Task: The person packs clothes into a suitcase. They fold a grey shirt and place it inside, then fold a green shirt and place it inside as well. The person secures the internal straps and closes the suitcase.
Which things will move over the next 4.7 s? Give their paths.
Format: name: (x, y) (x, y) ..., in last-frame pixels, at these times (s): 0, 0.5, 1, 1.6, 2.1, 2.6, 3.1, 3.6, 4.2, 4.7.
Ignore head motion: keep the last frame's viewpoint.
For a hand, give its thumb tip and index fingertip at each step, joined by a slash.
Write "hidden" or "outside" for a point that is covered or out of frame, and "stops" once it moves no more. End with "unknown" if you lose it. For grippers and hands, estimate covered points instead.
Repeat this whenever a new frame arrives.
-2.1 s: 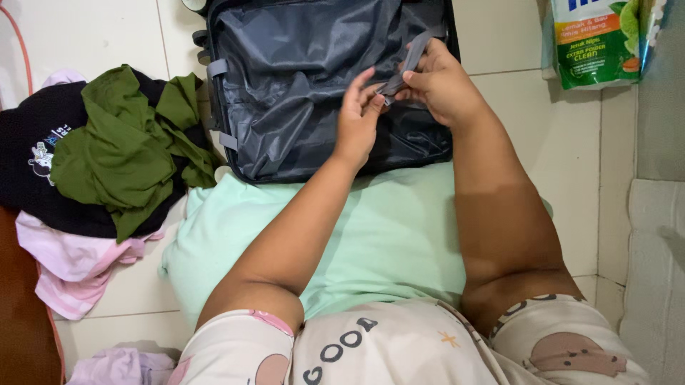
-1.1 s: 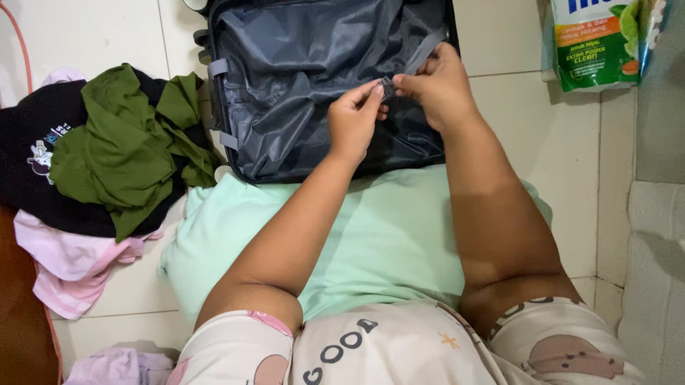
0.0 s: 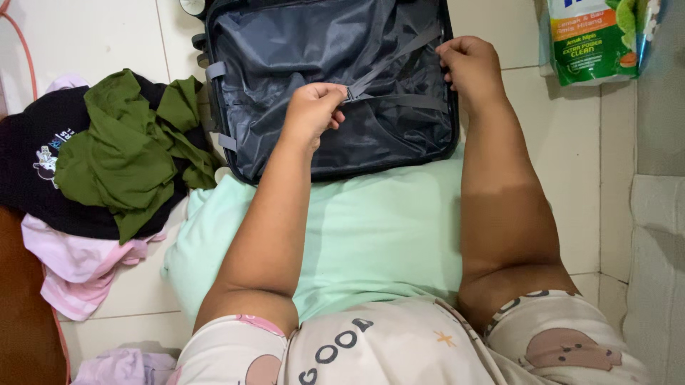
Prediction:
grey suitcase strap with buckle: (387, 83) (372, 91) (386, 85) (390, 92) (386, 92) (383, 102) (383, 103) (382, 102) (385, 87) (379, 85)
left hand: (344, 90)/(349, 93) (353, 88)/(357, 90) (368, 87)/(367, 92) (375, 89)/(373, 98) (372, 91)/(381, 94) (374, 94)/(380, 100) (372, 94)/(373, 100) (373, 94)/(376, 93) (368, 94)/(374, 83) (381, 97)/(360, 81)
right hand: (442, 51)/(437, 53) (381, 80)/(376, 72) (381, 95)/(386, 80) (388, 92)/(384, 85) (387, 89)/(381, 89) (386, 95)/(372, 102) (388, 93)/(372, 99) (379, 95)/(368, 100) (389, 76)/(376, 72) (386, 81)/(379, 75)

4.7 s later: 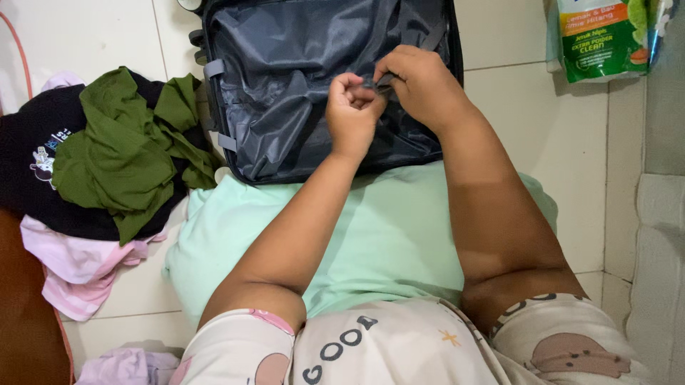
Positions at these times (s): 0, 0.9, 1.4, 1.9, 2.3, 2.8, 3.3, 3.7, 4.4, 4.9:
grey suitcase strap with buckle: (381, 83) (387, 89) (387, 92) (392, 83) (393, 83) (387, 87) (386, 90) (369, 92) (387, 98) (391, 94)
grey suitcase strap with buckle: (225, 141) (225, 141) (225, 141) (225, 141) (225, 141) (225, 141) (225, 141) (225, 141) (225, 141) (204, 124)
left hand: (383, 95)/(361, 78) (382, 102)/(367, 74) (380, 105)/(376, 73) (372, 96)/(367, 81) (359, 87)/(360, 76) (347, 99)/(350, 93) (346, 105)/(351, 98) (353, 99)/(347, 89) (203, 108)/(226, 120) (212, 112)/(220, 112)
right hand: (388, 79)/(381, 73) (393, 85)/(389, 77) (391, 89)/(384, 82) (388, 91)/(388, 76) (417, 52)/(423, 32) (405, 80)/(403, 84) (401, 62)/(402, 75) (363, 95)/(360, 82) (331, 157)/(333, 150) (334, 141)/(336, 132)

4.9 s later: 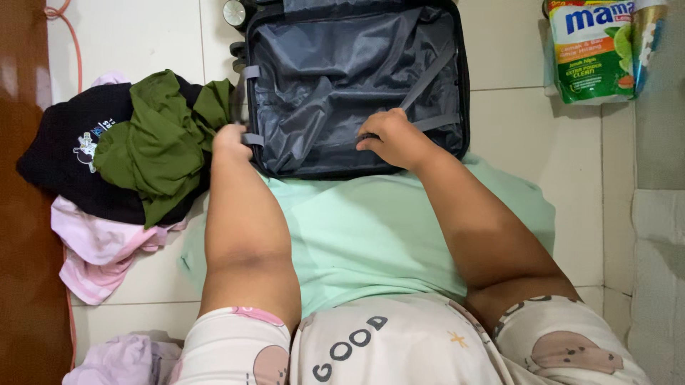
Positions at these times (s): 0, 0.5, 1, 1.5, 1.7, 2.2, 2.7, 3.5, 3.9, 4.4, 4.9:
grey suitcase strap with buckle: (415, 105) (419, 95) (423, 97) (422, 90) (424, 89) (395, 108) (398, 110) (398, 107) (396, 103) (388, 109) (389, 109)
grey suitcase strap with buckle: (242, 124) (211, 113) (213, 125) (175, 133) (172, 134) (243, 109) (248, 110) (260, 107) (255, 105) (246, 105) (246, 103)
left hand: (235, 117)/(242, 118) (191, 93)/(201, 100) (209, 114)/(196, 102) (151, 109)/(166, 105) (168, 98)/(182, 93) (322, 119)/(313, 96) (319, 132)/(310, 94) (316, 117)/(317, 111) (308, 120)/(306, 116) (302, 122)/(301, 115) (295, 126)/(291, 119)
right hand: (358, 147)/(360, 138) (365, 130)/(368, 120) (370, 128)/(372, 119) (371, 125)/(373, 117) (372, 123)/(374, 116) (336, 123)/(337, 117) (328, 111)/(338, 117) (326, 112)/(338, 112) (322, 107)/(331, 109) (313, 104)/(317, 107) (312, 112)/(320, 110)

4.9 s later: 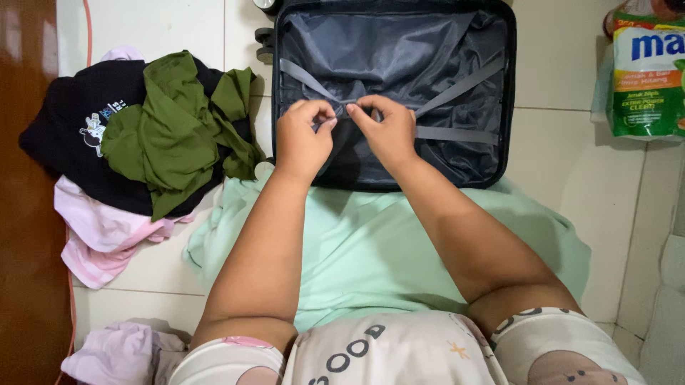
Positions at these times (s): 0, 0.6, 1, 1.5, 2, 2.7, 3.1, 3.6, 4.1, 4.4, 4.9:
grey suitcase strap with buckle: (428, 113) (426, 115) (425, 117) (423, 109) (417, 107) (415, 110) (414, 113) (416, 113) (418, 113) (417, 113) (422, 108)
right hand: (350, 107)/(358, 106) (348, 121)/(354, 116) (346, 120)/(353, 116) (349, 112)/(344, 101) (337, 113)/(337, 104) (335, 112)/(335, 109) (336, 113)/(335, 110) (333, 110)/(333, 114) (337, 108)/(336, 110) (336, 108)/(337, 111) (339, 105)/(342, 94)

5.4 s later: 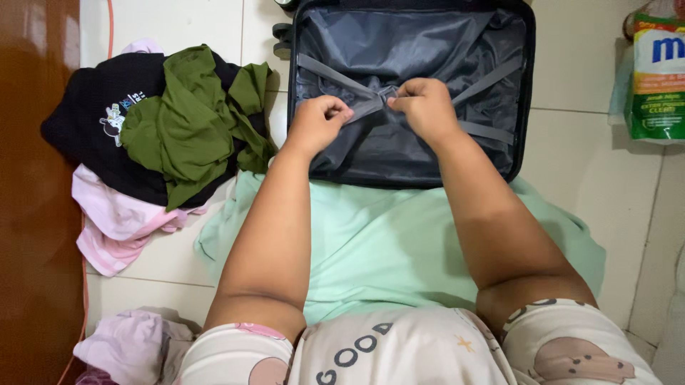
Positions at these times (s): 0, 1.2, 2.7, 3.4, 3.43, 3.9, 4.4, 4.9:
grey suitcase strap with buckle: (349, 96) (333, 87) (333, 91) (350, 102) (350, 102) (356, 98) stops
left hand: (351, 113)/(346, 112) (376, 103)/(372, 104) (387, 107)/(381, 110) (316, 96)/(306, 89) (318, 98)/(307, 91) (338, 98)/(319, 70) (381, 115)/(373, 78) (381, 115)/(373, 78)
right hand: (390, 102)/(396, 104) (416, 109)/(394, 92) (398, 125)/(390, 62) (396, 101)/(402, 96) (393, 104)/(400, 100) (399, 94)/(415, 83) (391, 105)/(399, 76) (392, 103)/(400, 74)

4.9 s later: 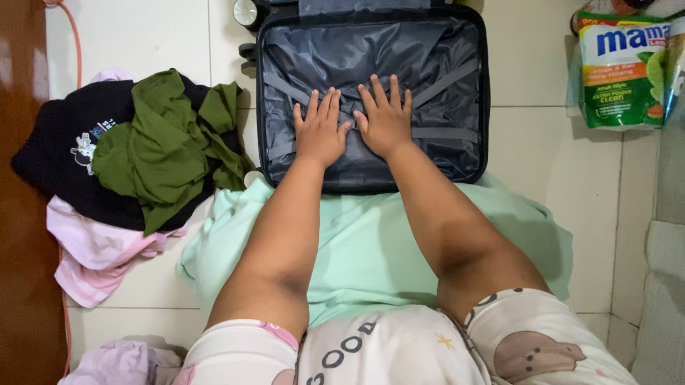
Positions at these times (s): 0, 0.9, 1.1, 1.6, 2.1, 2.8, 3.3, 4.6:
left hand: (348, 126)/(336, 91) (234, 238)/(226, 228) (261, 283)/(262, 279) (259, 310)/(261, 313) (233, 283)/(234, 286) (216, 168)/(216, 163) (244, 203)/(241, 207) (189, 219)/(140, 216)
right hand: (357, 114)/(362, 84) (398, 225)/(391, 190) (483, 264)/(487, 240) (539, 271)/(511, 257) (577, 263)/(572, 261) (397, 219)/(393, 209) (389, 217)/(385, 194) (335, 191)/(353, 187)

